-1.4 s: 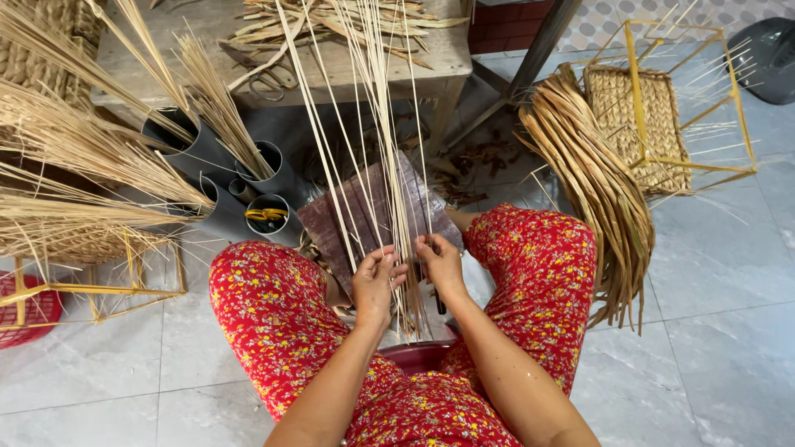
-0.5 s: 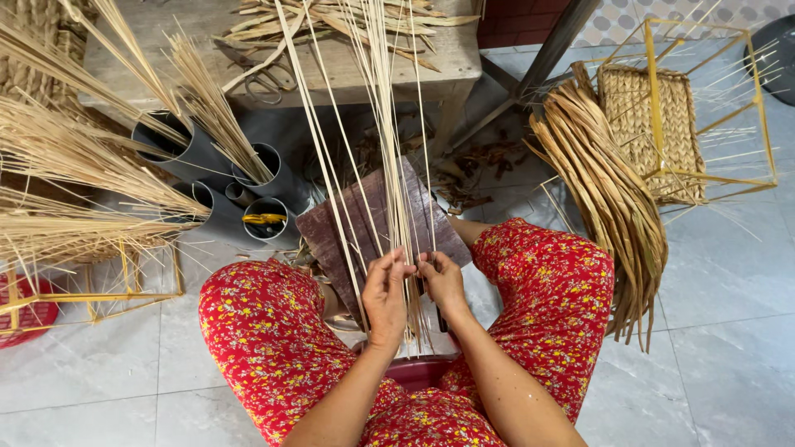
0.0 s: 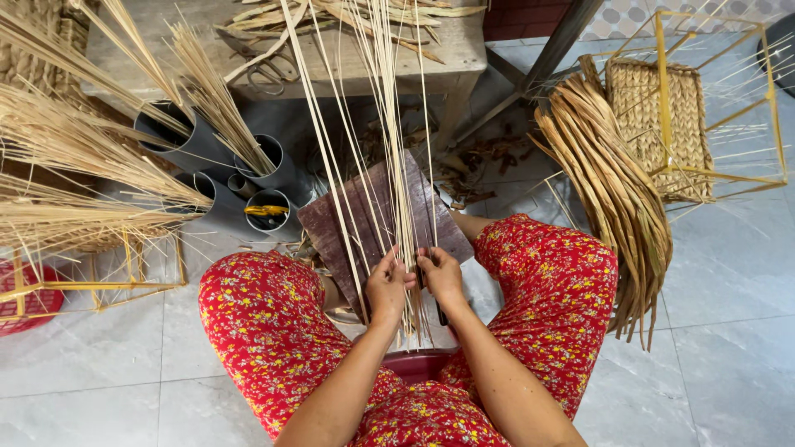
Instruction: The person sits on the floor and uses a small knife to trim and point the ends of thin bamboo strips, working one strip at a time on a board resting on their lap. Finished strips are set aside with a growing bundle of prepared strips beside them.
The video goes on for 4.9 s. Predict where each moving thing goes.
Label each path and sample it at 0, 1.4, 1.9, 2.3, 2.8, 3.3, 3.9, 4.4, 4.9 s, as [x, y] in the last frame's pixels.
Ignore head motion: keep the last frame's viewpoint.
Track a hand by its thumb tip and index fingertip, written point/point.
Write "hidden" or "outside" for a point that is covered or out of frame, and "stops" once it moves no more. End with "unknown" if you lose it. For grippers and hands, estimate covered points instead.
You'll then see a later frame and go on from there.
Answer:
small black-handled knife: [440, 308] [447, 292] [449, 223] [430, 208] [510, 250] [766, 357] [433, 291] [440, 241] [445, 198]
thin bamboo strip: hidden [366, 133] [381, 143] [395, 150] [303, 162] [239, 170] [368, 133] [391, 161] hidden
left hand: [403, 255]/[399, 236] [369, 159]/[377, 139] [380, 161]/[386, 149] [395, 183]/[400, 174] [281, 151]/[288, 142] [214, 147]/[220, 136] [365, 139]/[370, 125] [400, 190]/[373, 156] [412, 234]/[402, 202]
right hand: [414, 247]/[412, 244] [426, 289]/[422, 282] [430, 208]/[422, 197] [403, 153]/[407, 158] [520, 212]/[518, 217] outside [405, 283]/[399, 276] [393, 213]/[391, 213] [432, 189]/[445, 179]

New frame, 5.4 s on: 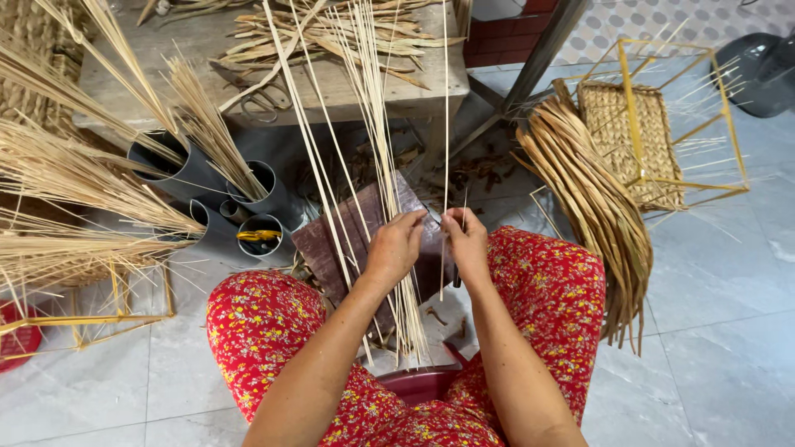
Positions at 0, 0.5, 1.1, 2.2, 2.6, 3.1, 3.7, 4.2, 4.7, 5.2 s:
small black-handled knife: [461, 242] [462, 278] [477, 321] [473, 421] [471, 421] [467, 425] [472, 425] [438, 407] [437, 401] [425, 393]
thin bamboo strip: [447, 149] [340, 228] outside outside outside outside outside [529, 436] [468, 381] [464, 377]
left hand: [423, 226]/[426, 210] [390, 239]/[399, 234] [440, 348]/[439, 306] [430, 369]/[434, 343] [429, 367]/[431, 341] [429, 363]/[431, 346] [430, 360]/[432, 346] [392, 343]/[393, 329] [363, 326]/[356, 311] [365, 325]/[370, 311]
right hand: [442, 209]/[441, 210] [446, 284]/[443, 281] [453, 323]/[449, 310] [483, 378]/[453, 330] [482, 378]/[451, 334] [481, 383]/[452, 337] [477, 380]/[452, 339] [439, 371]/[422, 356] [435, 358]/[412, 341] [423, 352]/[397, 330]

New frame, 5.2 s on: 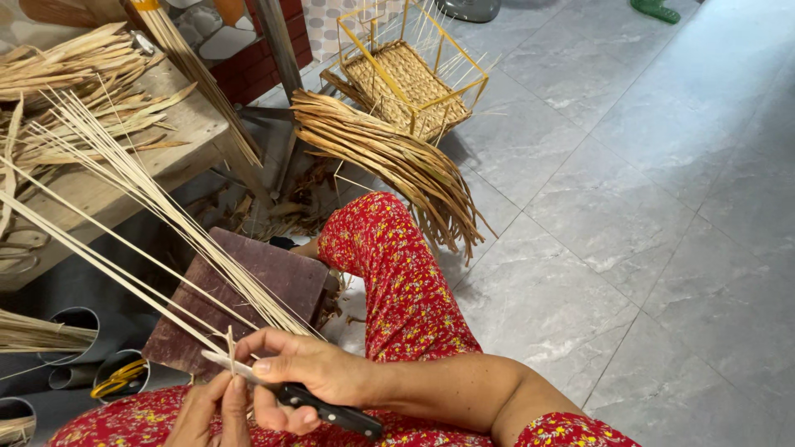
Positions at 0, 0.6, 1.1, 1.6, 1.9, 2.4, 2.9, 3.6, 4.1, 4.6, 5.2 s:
small black-handled knife: [291, 394] [313, 369] [318, 365] [321, 357] [318, 358] [318, 365] [314, 369] [318, 365] stops
thin bamboo strip: [231, 360] [258, 334] [266, 333] [271, 332] [269, 335] [269, 333] [268, 333] [272, 326] [275, 318] [274, 310] [274, 302]
left hand: [238, 379]/[236, 364] [265, 367]/[266, 350] [270, 358]/[272, 343] [275, 359]/[277, 347] [276, 359]/[275, 346] [273, 357]/[270, 345] [274, 359]/[276, 353] [274, 360]/[278, 357] [276, 364]/[283, 356] [276, 364]/[281, 352] [272, 361]/[277, 349]
right hand: [261, 364]/[235, 362] [282, 335]/[265, 340] [287, 333]/[273, 335] [291, 322]/[280, 327] [286, 323]/[275, 329] [285, 334]/[275, 335] [281, 337]/[274, 344] [285, 335]/[283, 341] [285, 335]/[282, 343] [287, 326]/[285, 332] [285, 333]/[287, 342]

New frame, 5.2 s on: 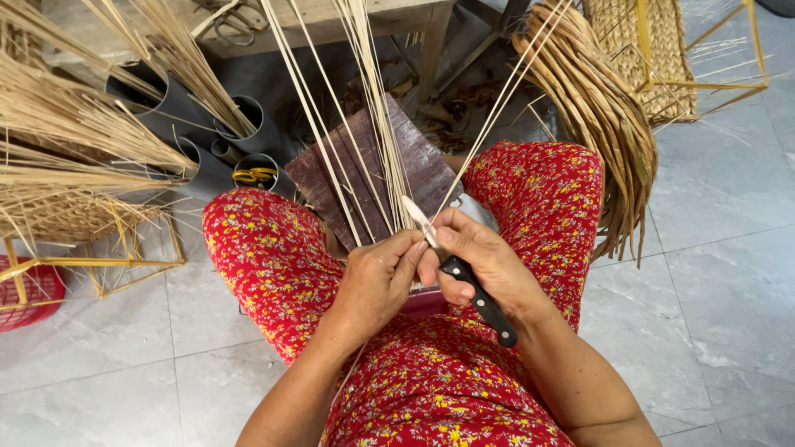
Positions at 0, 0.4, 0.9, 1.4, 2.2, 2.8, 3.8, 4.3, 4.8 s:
small black-handled knife: [458, 271] [455, 274] [460, 268] [454, 264] [442, 270] [452, 265] [455, 264] [449, 264] [448, 264]
thin bamboo strip: [450, 194] [451, 195] [460, 186] [464, 178] [466, 157] [482, 153] [507, 145] [518, 143] [528, 144]
left hand: [422, 244]/[428, 236] [421, 247]/[426, 243] [420, 249]/[420, 254] [415, 250]/[421, 236] [415, 248]/[419, 245] [413, 256]/[418, 245] [409, 261]/[415, 257] [404, 259]/[413, 256] [403, 255]/[411, 250]

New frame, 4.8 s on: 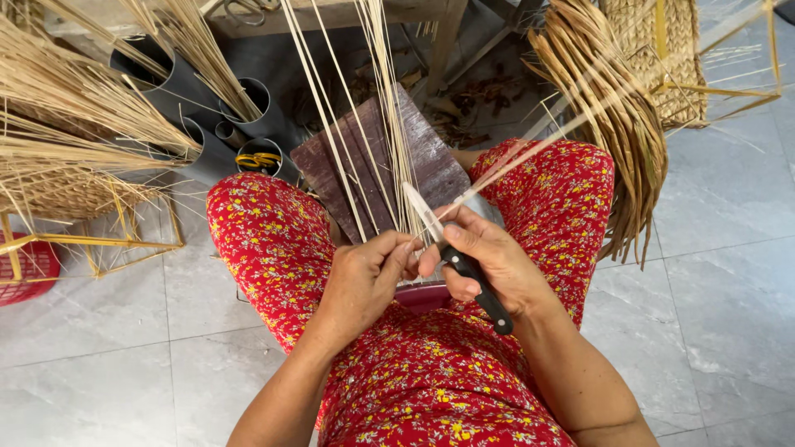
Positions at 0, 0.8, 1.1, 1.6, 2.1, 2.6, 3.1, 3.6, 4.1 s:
small black-handled knife: [456, 258] [453, 261] [448, 266] [446, 263] [433, 261] [442, 271] [440, 267] [444, 257] [455, 234]
thin bamboo strip: [545, 139] [554, 129] [530, 123] [519, 120] [508, 116] [496, 102] [456, 106] [444, 111] [445, 119]
left hand: [412, 246]/[419, 242] [403, 245]/[409, 240] [409, 249]/[413, 242] [403, 251]/[409, 244] [384, 225]/[377, 207] [426, 205]/[426, 209] [421, 194]/[425, 197] [421, 183]/[419, 174] [423, 222]/[428, 215]
right hand: [452, 226]/[440, 221] [450, 230]/[436, 222] [443, 233]/[431, 232] [442, 230]/[427, 231] [429, 232]/[418, 230] [424, 230]/[413, 225] [420, 231]/[417, 230] [432, 223]/[423, 222] [449, 206]/[440, 202]

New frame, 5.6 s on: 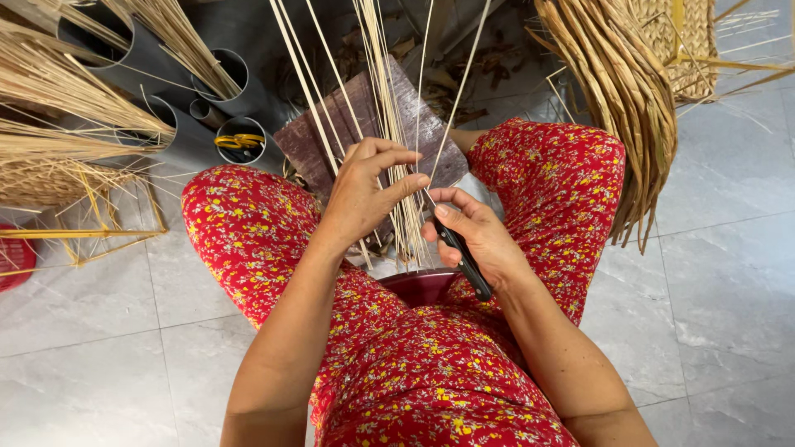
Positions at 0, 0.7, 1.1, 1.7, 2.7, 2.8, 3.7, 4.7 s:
small black-handled knife: [453, 241] [440, 246] [434, 250] [436, 225] [444, 214] [443, 212] [472, 192] hidden
thin bamboo strip: [456, 106] [460, 100] [467, 75] [403, 74] [403, 64] [381, 91] [380, 160] [352, 159]
left hand: [425, 184]/[416, 161] [426, 192]/[423, 189] [439, 193]/[437, 193] [407, 164]/[408, 162] [395, 166]/[388, 145] [395, 167]/[387, 145] [378, 141]/[378, 134] [340, 140]/[343, 142]
right hand: [440, 206]/[430, 197] [424, 207]/[417, 204] [410, 204]/[409, 207] [415, 209]/[411, 208] [413, 182]/[413, 182] [415, 189]/[414, 183] [449, 185]/[447, 183] [479, 240]/[459, 209]

